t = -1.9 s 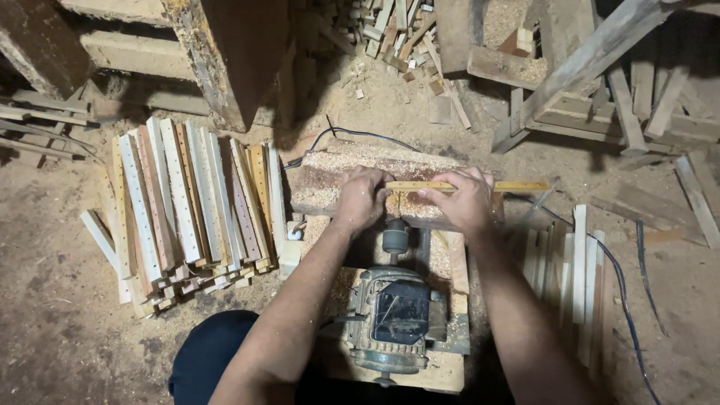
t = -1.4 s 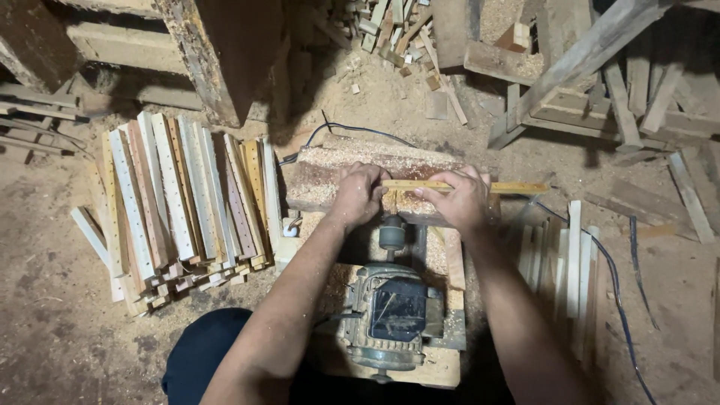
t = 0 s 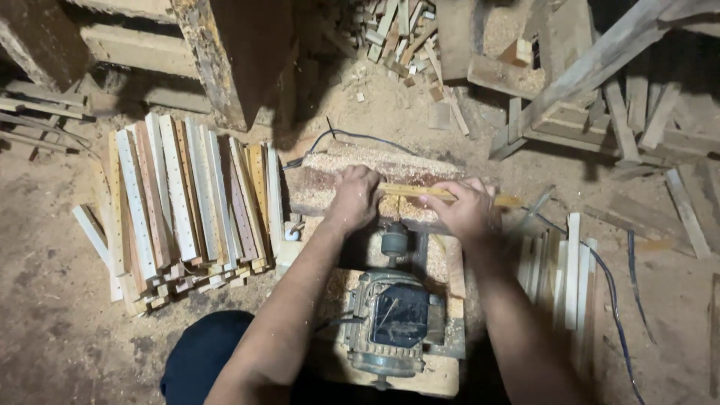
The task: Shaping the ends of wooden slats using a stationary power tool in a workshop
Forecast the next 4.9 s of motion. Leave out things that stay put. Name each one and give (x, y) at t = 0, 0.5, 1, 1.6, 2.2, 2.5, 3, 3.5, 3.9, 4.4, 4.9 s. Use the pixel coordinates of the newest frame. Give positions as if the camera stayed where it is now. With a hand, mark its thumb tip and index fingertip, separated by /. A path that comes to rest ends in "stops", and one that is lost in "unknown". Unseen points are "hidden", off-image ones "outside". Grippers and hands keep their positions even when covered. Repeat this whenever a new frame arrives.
yellow wooden slat: (441, 194) (441, 194) (429, 192) (429, 195) (418, 191) (416, 191) (401, 187) (398, 189) (395, 188) (384, 187) (376, 186)

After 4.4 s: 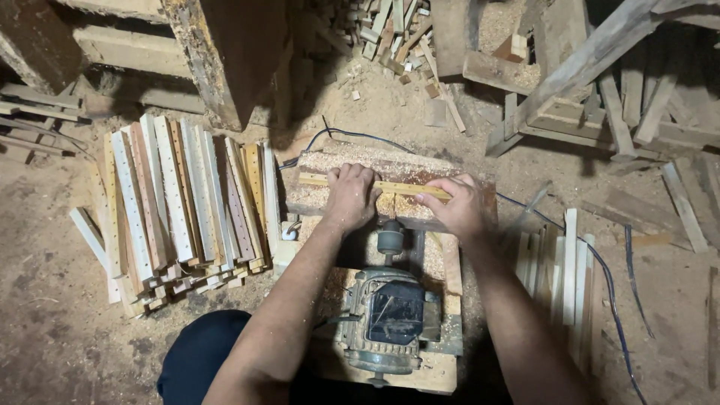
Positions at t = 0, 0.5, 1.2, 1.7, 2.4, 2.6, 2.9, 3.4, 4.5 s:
yellow wooden slat: (379, 186) (372, 184) (364, 189) (353, 185) (340, 181) (337, 183) (338, 183) (326, 183) (323, 187)
left hand: (379, 192)/(374, 184) (375, 193)/(368, 185) (379, 197)/(373, 190) (380, 195)/(375, 186) (375, 195)/(375, 185) (380, 193)/(377, 185) (381, 193)/(377, 187) (379, 195)/(375, 186) (331, 186)/(328, 182)
right hand: (421, 198)/(428, 190) (424, 197)/(433, 183) (417, 201)/(423, 192) (414, 199)/(420, 189) (411, 197)/(416, 188) (411, 196)/(415, 188) (413, 198)/(418, 191) (408, 197)/(408, 187) (403, 192)/(401, 181)

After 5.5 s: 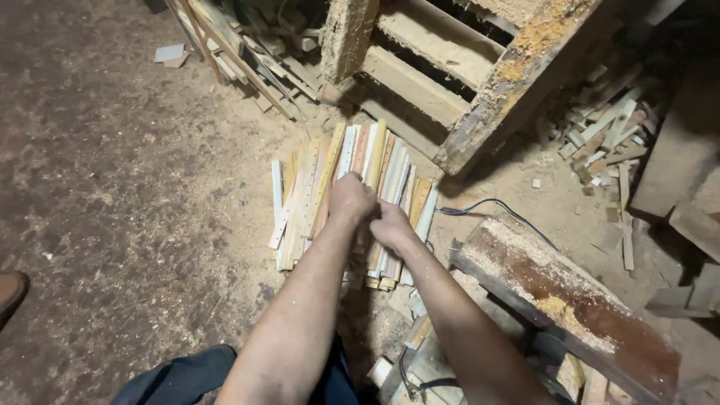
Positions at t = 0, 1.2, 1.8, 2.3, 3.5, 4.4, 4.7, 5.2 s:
yellow wooden slat: (372, 174) (382, 190) stops
pale cream wooden slat: hidden hidden hidden outside (660, 354) stops
left hand: (367, 191)/(363, 184) outside outside (646, 350)/(633, 348) (563, 300)/(567, 285) (561, 299)/(563, 289) stops
right hand: (370, 224)/(361, 215) outside outside outside (608, 330)/(621, 320) (605, 329)/(618, 321) stops

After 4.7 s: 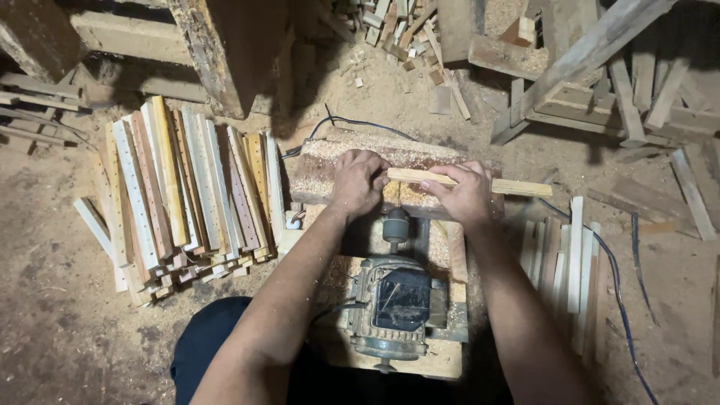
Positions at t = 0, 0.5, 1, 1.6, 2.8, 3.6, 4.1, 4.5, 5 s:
pale cream wooden slat: (469, 182) (470, 183) (459, 175) (457, 179) (445, 178) (444, 181) (434, 177) (431, 176) (419, 173)
right hand: (426, 184)/(434, 172) (426, 187)/(434, 175) (433, 184)/(443, 163) (435, 186)/(442, 172) (439, 185)/(450, 171) (438, 187)/(448, 173) (437, 185)/(447, 172) (434, 185)/(445, 173) (433, 185)/(446, 167)

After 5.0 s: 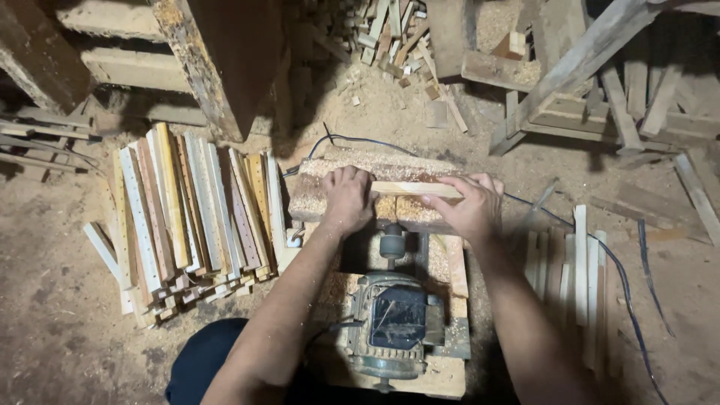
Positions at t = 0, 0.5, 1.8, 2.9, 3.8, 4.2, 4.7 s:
pale cream wooden slat: (413, 189) (411, 191) (395, 193) (384, 190) (369, 189) (367, 191) (357, 189)
right hand: (427, 201)/(439, 183) (422, 201)/(433, 189) (422, 203)/(434, 191) (419, 202)/(426, 188) stops

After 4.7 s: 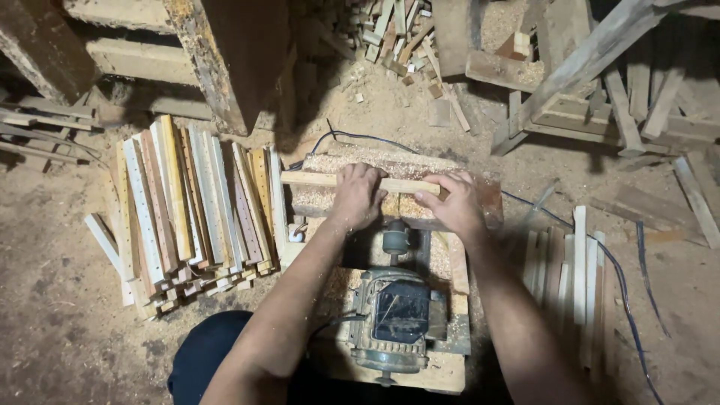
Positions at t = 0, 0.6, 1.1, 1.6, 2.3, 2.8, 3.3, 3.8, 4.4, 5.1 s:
pale cream wooden slat: (361, 183) (359, 186) (347, 182) (345, 185) (333, 183) (332, 185) (408, 175) (462, 186) stops
left hand: (382, 195)/(381, 180) (384, 195)/(380, 185) (383, 193)/(381, 182) (384, 196)/(380, 185) (384, 193)/(381, 183) (383, 198)/(379, 187) (364, 189)/(366, 181) (386, 192)/(387, 183) stops
right hand: (418, 196)/(425, 182) (422, 202)/(427, 188) (415, 195)/(420, 181) (417, 202)/(421, 188) (410, 196)/(410, 181) (409, 202)/(411, 187) (427, 186)/(438, 159) (413, 194)/(426, 181) (421, 194)/(436, 185) (420, 195)/(435, 186)

